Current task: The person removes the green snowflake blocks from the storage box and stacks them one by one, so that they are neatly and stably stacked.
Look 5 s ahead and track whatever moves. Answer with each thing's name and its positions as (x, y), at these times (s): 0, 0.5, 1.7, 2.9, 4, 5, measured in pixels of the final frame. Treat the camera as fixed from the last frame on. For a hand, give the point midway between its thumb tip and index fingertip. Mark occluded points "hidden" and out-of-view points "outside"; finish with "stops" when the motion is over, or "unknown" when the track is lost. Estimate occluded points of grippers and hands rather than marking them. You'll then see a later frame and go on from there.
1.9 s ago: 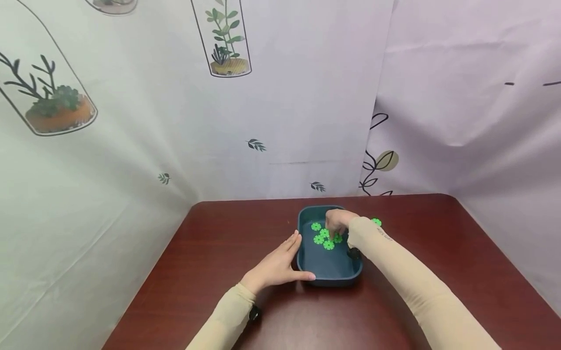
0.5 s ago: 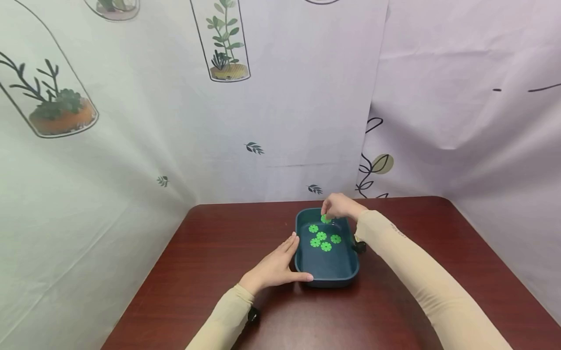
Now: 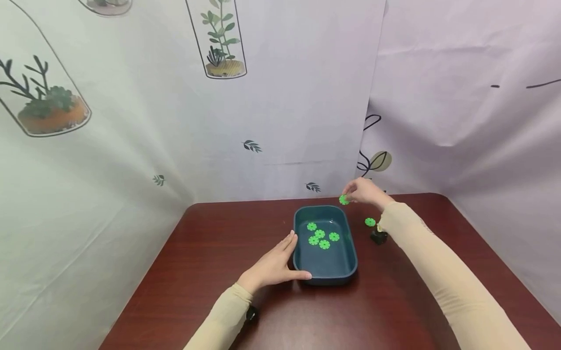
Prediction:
green snowflake block: (344, 200) (371, 192) (370, 217) stops
right hand: (343, 199) (371, 191) (373, 217) (375, 220) (372, 208) (323, 201)

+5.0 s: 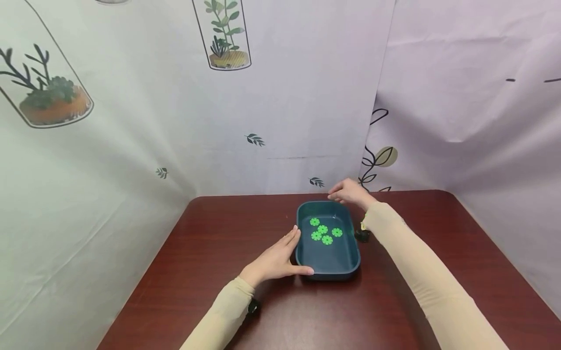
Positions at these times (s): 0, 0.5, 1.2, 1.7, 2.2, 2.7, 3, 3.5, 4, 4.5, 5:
green snowflake block: (315, 222) (315, 222) (315, 222) (311, 227) (310, 229) (310, 229) (311, 229) (317, 217) (333, 202) (362, 199) (373, 211)
right hand: (327, 197) (312, 207) (306, 220) (307, 227) (306, 232) (307, 230) (309, 227) (314, 215) (333, 200) (363, 197) (375, 209)

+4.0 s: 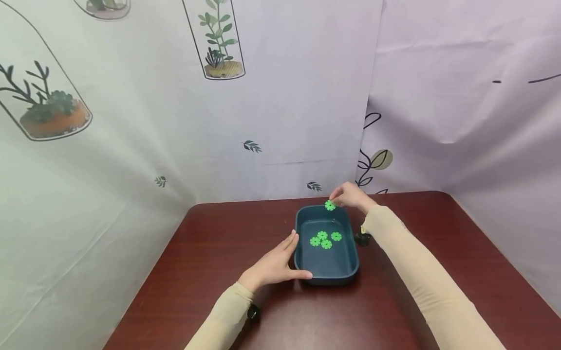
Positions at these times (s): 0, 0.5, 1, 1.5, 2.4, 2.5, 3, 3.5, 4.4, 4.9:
green snowflake block: (330, 205) (358, 201) (369, 213) (371, 217) stops
right hand: (330, 203) (359, 199) (372, 211) (372, 217) (374, 218) (374, 219) (374, 220) (372, 211) (337, 197) (326, 214)

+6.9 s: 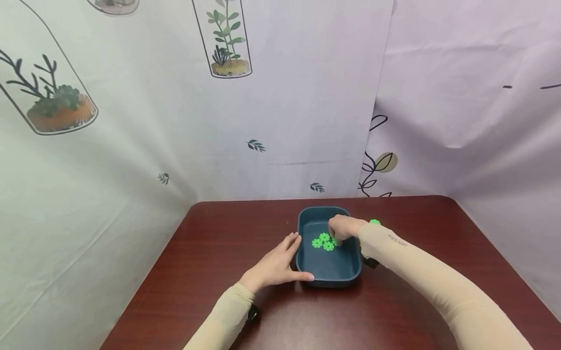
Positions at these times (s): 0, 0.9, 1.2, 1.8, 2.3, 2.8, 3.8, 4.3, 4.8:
green snowflake block: (336, 241) (329, 215) (328, 197) (338, 182) (358, 170) (369, 173) (377, 204) (375, 216) (375, 220)
right hand: (333, 244) (326, 215) (325, 198) (337, 180) (360, 168) (374, 170) (382, 203) (379, 215) (379, 219)

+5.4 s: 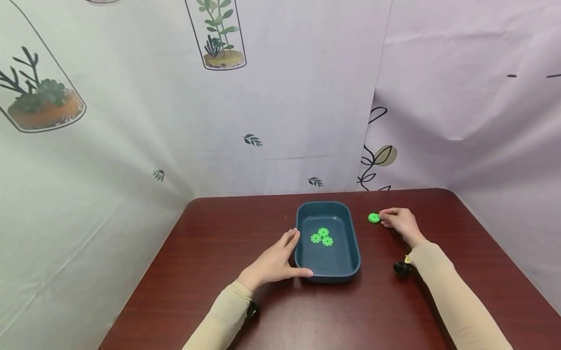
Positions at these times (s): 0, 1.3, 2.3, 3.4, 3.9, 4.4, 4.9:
right hand: (381, 216) (372, 201) (327, 191) (309, 219) (313, 228) (314, 236) (315, 241)

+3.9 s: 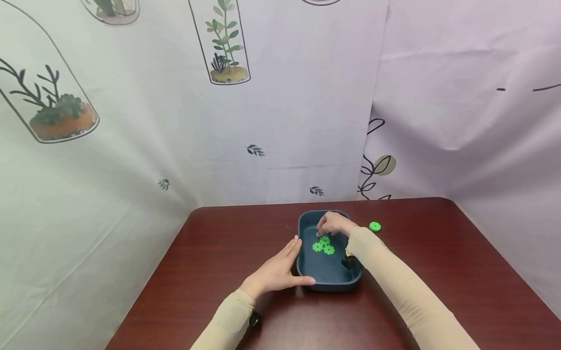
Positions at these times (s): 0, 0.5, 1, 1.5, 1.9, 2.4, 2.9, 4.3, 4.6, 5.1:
green snowflake block: (324, 240) (326, 243) (322, 243) (321, 242) (319, 236) (321, 228) (338, 213) (377, 219) (375, 224) (374, 225)
right hand: (314, 235) (315, 243) (317, 248) (317, 246) (317, 237) (320, 228) (338, 212) (380, 218) (378, 222) (379, 224)

